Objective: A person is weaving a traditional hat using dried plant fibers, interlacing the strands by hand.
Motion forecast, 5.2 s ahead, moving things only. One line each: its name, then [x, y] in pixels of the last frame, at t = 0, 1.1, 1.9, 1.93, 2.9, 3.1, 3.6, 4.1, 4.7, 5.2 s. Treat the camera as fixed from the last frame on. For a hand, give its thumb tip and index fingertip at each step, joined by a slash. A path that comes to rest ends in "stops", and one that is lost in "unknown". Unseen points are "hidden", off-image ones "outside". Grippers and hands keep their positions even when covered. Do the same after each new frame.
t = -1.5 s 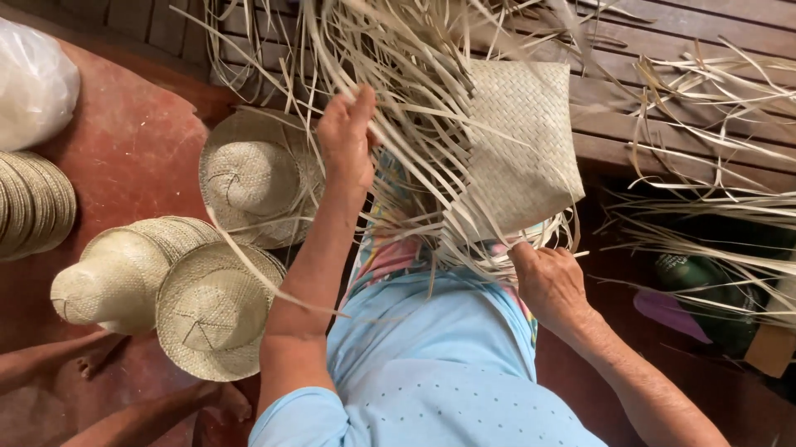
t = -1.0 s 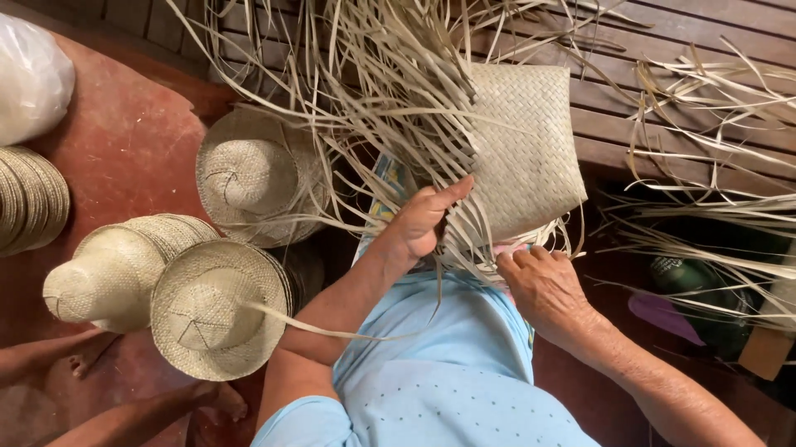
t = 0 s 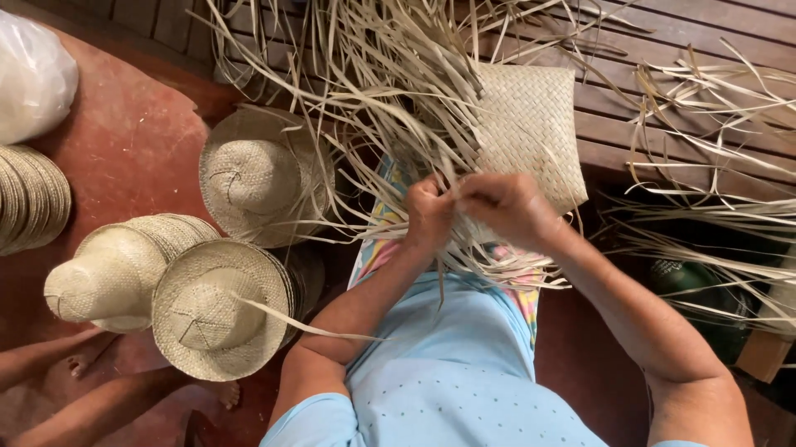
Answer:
left hand: [466, 182]/[453, 199] [456, 210]/[452, 211] [448, 207]/[455, 204] [448, 206]/[455, 202] [463, 203]/[468, 207] [460, 204]/[463, 203] [469, 204]/[468, 207] [467, 209]/[459, 217] [464, 203]/[468, 205] [466, 204]/[468, 208]
right hand: [457, 213]/[453, 203] [497, 204]/[503, 190] [449, 197]/[445, 200] [447, 197]/[444, 200] [465, 230]/[457, 223] [480, 226]/[470, 219] [480, 217]/[480, 233] [472, 195]/[460, 196] [461, 207]/[470, 201] [485, 206]/[468, 194]

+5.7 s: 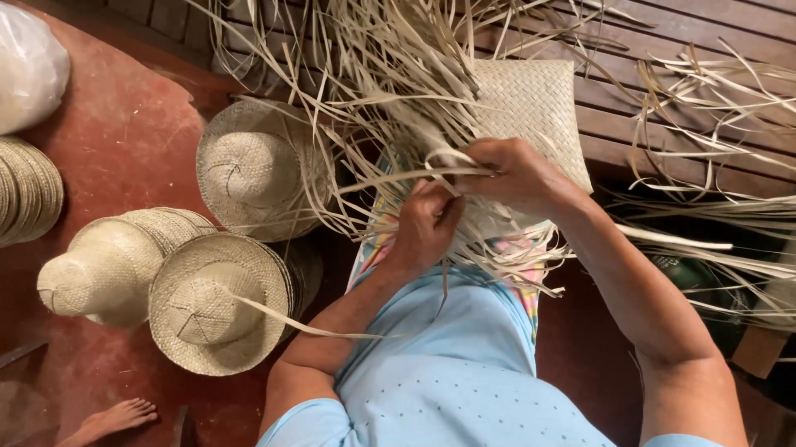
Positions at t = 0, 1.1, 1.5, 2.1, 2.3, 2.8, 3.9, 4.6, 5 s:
left hand: [462, 194]/[453, 217] [468, 196]/[458, 216] [489, 199]/[471, 211] [471, 189]/[456, 216] [465, 187]/[453, 219] [473, 192]/[470, 203] [476, 183]/[473, 188] [471, 190]/[459, 206] [476, 186]/[469, 202]
right hand: [468, 193]/[475, 188] [484, 215]/[483, 214] [478, 176]/[474, 183] [465, 175]/[481, 182] [480, 206]/[494, 212] [480, 185]/[488, 176] [491, 227]/[497, 206] [494, 205]/[499, 222] [479, 169]/[490, 175]

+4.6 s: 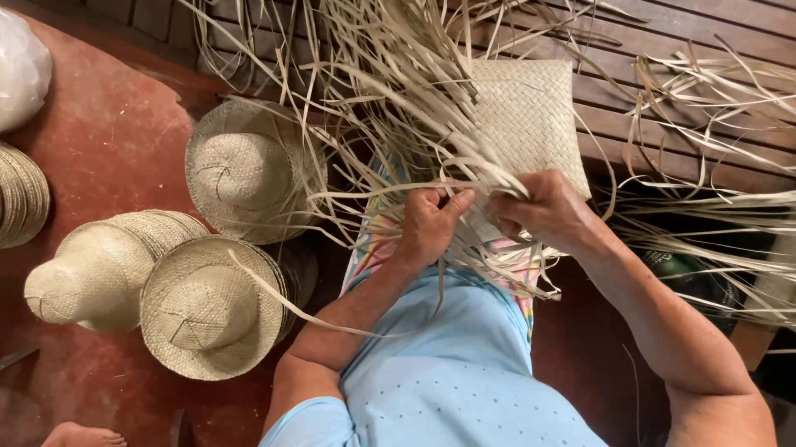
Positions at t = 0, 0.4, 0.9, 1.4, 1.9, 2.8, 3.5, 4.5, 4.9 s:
partly woven straw hat: [520, 137] [517, 129] [514, 139] [517, 146] [527, 155] [519, 154] [528, 144] [523, 173] [525, 156]
left hand: [467, 193]/[455, 209] [472, 189]/[465, 205] [466, 176]/[454, 208] [477, 184]/[450, 206] [477, 187]/[469, 195] [479, 190]/[443, 218] [488, 172]/[458, 195] [491, 230]/[466, 242] [486, 214]/[456, 231]
right hand: [491, 209]/[496, 226] [476, 173]/[486, 179] [474, 197]/[493, 200] [578, 242]/[620, 203] [503, 253]/[508, 256] [547, 241]/[553, 243] [558, 52]/[556, 59] [560, 114]/[563, 106] [574, 109]/[573, 107]

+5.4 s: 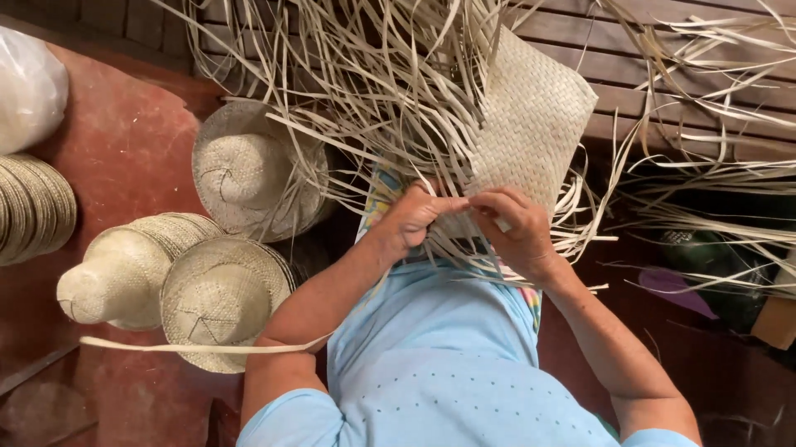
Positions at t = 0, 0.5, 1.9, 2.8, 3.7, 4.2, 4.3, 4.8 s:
left hand: [478, 197]/[466, 205] [471, 193]/[458, 193] [366, 206]/[342, 196] [441, 209]/[441, 214] [444, 210]/[447, 209] [453, 201]/[450, 206] [451, 201]/[445, 209] [454, 204]/[454, 205]
right hand: [475, 210]/[467, 200] [468, 202]/[456, 181] [475, 217]/[486, 187] [443, 204]/[441, 190] [444, 205]/[438, 203] [444, 256]/[452, 254] [461, 257]/[463, 252] [481, 230]/[478, 218]

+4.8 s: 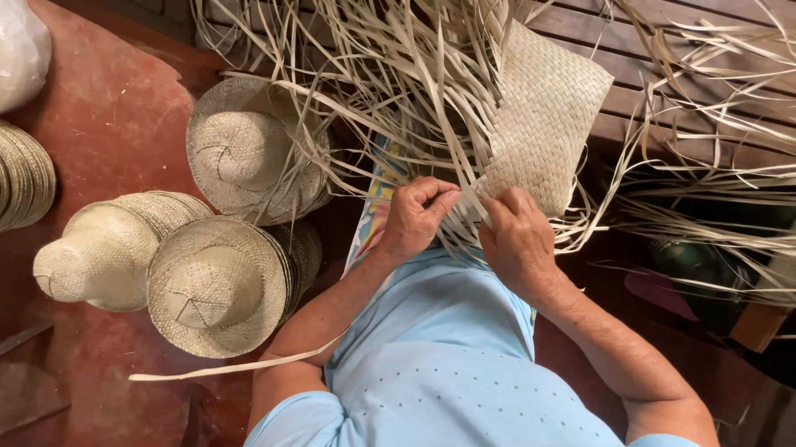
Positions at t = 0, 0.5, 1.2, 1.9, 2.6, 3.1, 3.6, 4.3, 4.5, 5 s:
left hand: [461, 192]/[461, 193] [461, 190]/[462, 188] [463, 196]/[459, 190] [465, 185]/[456, 197] [467, 183]/[466, 189] [471, 189]/[465, 190] [466, 178]/[456, 198] [477, 187]/[473, 190] [478, 185]/[477, 188] [481, 187]/[466, 194]
right hand: [485, 220]/[483, 208] [474, 222]/[470, 221] [473, 190]/[475, 183] [468, 219]/[478, 223] [489, 212]/[480, 213] [499, 179]/[490, 159] [485, 207]/[485, 206] [488, 205]/[503, 205] [486, 207]/[493, 202] [494, 184]/[489, 177]

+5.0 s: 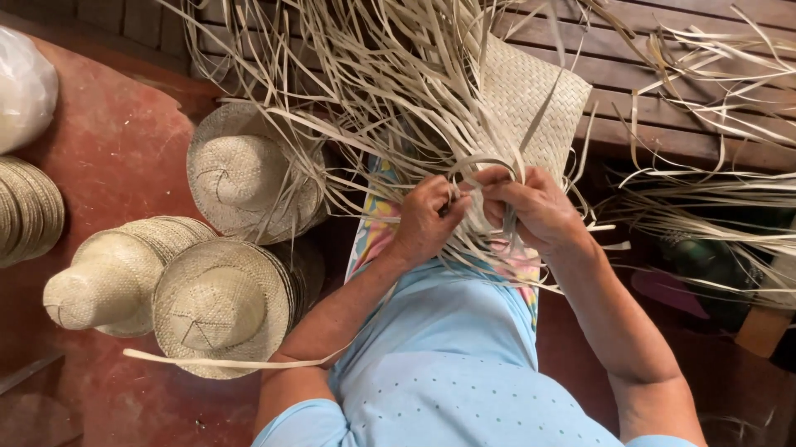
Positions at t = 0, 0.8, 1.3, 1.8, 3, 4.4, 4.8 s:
left hand: [472, 195]/[458, 203] [466, 185]/[452, 208] [471, 187]/[460, 195] [470, 187]/[462, 193] [387, 63]/[381, 81] [458, 175]/[446, 191] [450, 180]/[439, 194]
right hand: [484, 192]/[479, 186] [472, 200]/[474, 199] [638, 162]/[685, 124] [483, 240]/[489, 239] [501, 234]/[490, 242] [467, 197]/[469, 186] [370, 327]/[356, 315]

